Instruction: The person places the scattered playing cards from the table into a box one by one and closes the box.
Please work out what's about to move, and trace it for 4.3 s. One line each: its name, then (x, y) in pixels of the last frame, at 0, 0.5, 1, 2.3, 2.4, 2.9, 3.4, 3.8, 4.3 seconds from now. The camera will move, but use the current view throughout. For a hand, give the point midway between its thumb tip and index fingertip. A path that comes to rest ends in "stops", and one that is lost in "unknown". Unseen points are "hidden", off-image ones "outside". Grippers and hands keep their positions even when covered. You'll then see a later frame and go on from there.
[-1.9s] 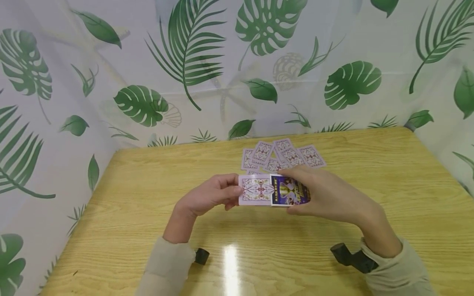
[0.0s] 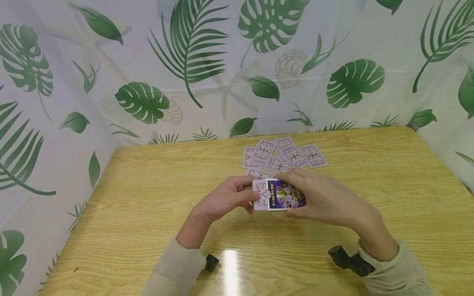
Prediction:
purple playing card box: (287, 195) (287, 194) (286, 195) (286, 196) (286, 196) (285, 196) (285, 196) (286, 195) (313, 181)
left hand: (268, 188) (268, 188) (269, 190) (269, 190) (269, 190) (271, 190) (271, 190) (268, 187) (257, 186)
right hand: (284, 192) (283, 192) (283, 192) (283, 193) (283, 192) (282, 192) (282, 193) (283, 192) (307, 181)

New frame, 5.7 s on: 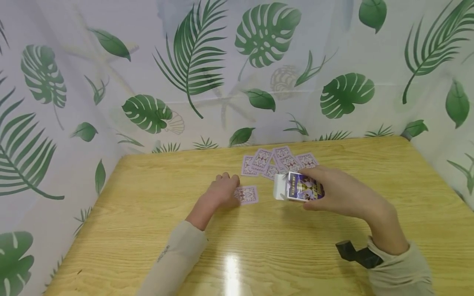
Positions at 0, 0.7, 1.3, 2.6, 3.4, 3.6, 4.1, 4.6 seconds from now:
purple playing card box: (305, 187) (303, 188) (300, 191) (293, 197) stops
pink patterned playing card: (245, 196) (241, 208) (241, 192) (252, 196) (252, 195) stops
left hand: (244, 190) (243, 200) (240, 189) (253, 186) (253, 185) (253, 185) (254, 184) (251, 184)
right hand: (302, 186) (301, 186) (296, 190) (289, 195) stops

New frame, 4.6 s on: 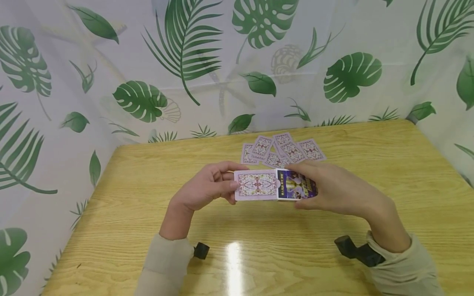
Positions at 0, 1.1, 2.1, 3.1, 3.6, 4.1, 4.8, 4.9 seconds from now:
purple playing card box: (297, 184) (296, 184) (293, 185) (290, 188) (289, 188) (283, 189) (274, 185) (273, 185)
pink patterned playing card: (256, 185) (264, 184) (269, 186) (267, 189) (266, 189) (260, 189) hidden hidden
left hand: (251, 175) (257, 179) (259, 180) (263, 184) (265, 179) (267, 181) (262, 177) (261, 177)
right hand: (293, 184) (290, 183) (289, 185) (285, 187) (284, 187) (280, 187) (271, 183) (270, 182)

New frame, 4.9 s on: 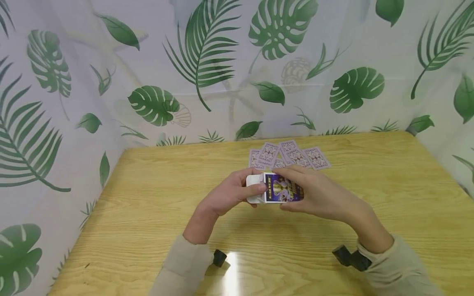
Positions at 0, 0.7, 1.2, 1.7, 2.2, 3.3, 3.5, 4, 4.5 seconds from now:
purple playing card box: (284, 188) (280, 186) (276, 183) (294, 179) (291, 185) stops
pink patterned playing card: (257, 160) (257, 160) (257, 160) (257, 160) (257, 160) (241, 165) (240, 166) (253, 166) (238, 161)
pink patterned playing card: (268, 154) (268, 154) (268, 154) (268, 154) (268, 154) (259, 162) (259, 161) (268, 159) (274, 160)
left hand: (272, 180) (269, 178) (265, 173) (256, 172) (256, 169) (241, 167) (240, 168) (249, 165) (243, 164)
right hand: (281, 186) (277, 184) (273, 182) (289, 178) (289, 183) stops

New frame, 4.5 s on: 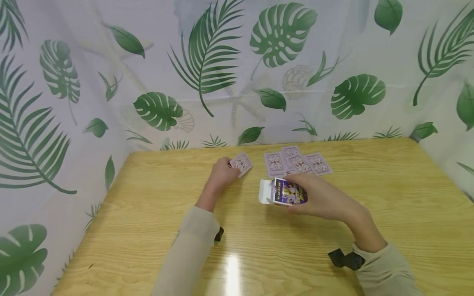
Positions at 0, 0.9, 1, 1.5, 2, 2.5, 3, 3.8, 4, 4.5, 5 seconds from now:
purple playing card box: (290, 192) (292, 191) (292, 190) (291, 191) (290, 196) (291, 198) (290, 198) (290, 198) (289, 198) (287, 199) (285, 201)
pink patterned playing card: (240, 165) (247, 171) (248, 177) (250, 187) (248, 191) (250, 193) (249, 193) (251, 194) (252, 193) (249, 194) (254, 198)
left hand: (244, 169) (241, 174) (241, 178) (242, 185) (241, 189) (243, 191) (242, 191) (244, 189) (245, 188) (245, 188) (249, 194)
right hand: (289, 190) (289, 187) (290, 187) (287, 188) (286, 192) (286, 194) (285, 195) (286, 194) (285, 194) (283, 196) (280, 198)

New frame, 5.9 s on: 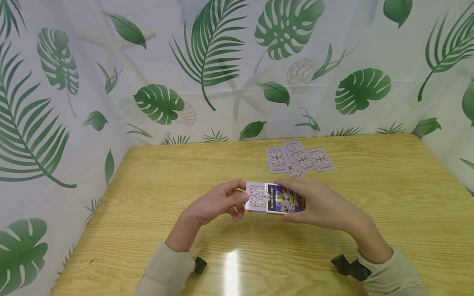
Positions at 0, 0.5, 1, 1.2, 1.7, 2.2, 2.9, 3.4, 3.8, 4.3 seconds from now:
purple playing card box: (286, 199) (285, 200) (284, 201) (282, 202) (280, 203) (279, 202) (282, 180) (270, 167) (255, 163) (247, 162)
left hand: (257, 192) (260, 187) (262, 191) (265, 194) (268, 197) (268, 196) (268, 186) (269, 168) (268, 160) (261, 157)
right hand: (281, 195) (280, 197) (280, 198) (278, 199) (277, 201) (277, 200) (280, 178) (275, 165) (267, 168) (253, 178)

